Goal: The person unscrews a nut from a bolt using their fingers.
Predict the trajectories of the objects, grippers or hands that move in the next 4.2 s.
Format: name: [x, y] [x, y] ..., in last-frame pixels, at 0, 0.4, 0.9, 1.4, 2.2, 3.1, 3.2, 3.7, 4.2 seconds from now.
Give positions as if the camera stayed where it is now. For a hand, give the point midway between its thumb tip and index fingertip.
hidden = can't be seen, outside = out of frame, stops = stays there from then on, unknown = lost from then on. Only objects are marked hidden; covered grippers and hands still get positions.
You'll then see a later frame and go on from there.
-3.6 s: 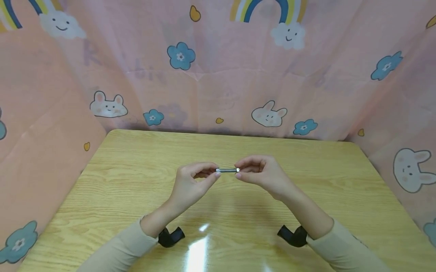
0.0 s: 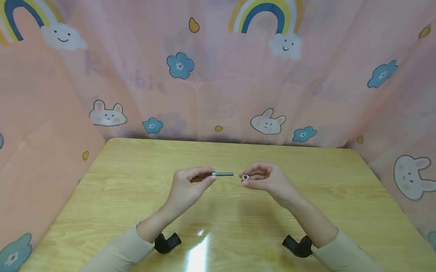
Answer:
silver metal bolt: [223, 174] [221, 175] [219, 176] [217, 180] [218, 183] [222, 188] [222, 189] stops
silver hex nut: [245, 178] [250, 177] [251, 177] [252, 180] [248, 185] [246, 191] stops
left hand: [223, 175] [221, 175] [219, 175] [218, 180] [220, 183] [225, 187] [224, 188] [224, 191] [224, 192]
right hand: [249, 179] [254, 178] [255, 178] [256, 181] [253, 186] [251, 191] stops

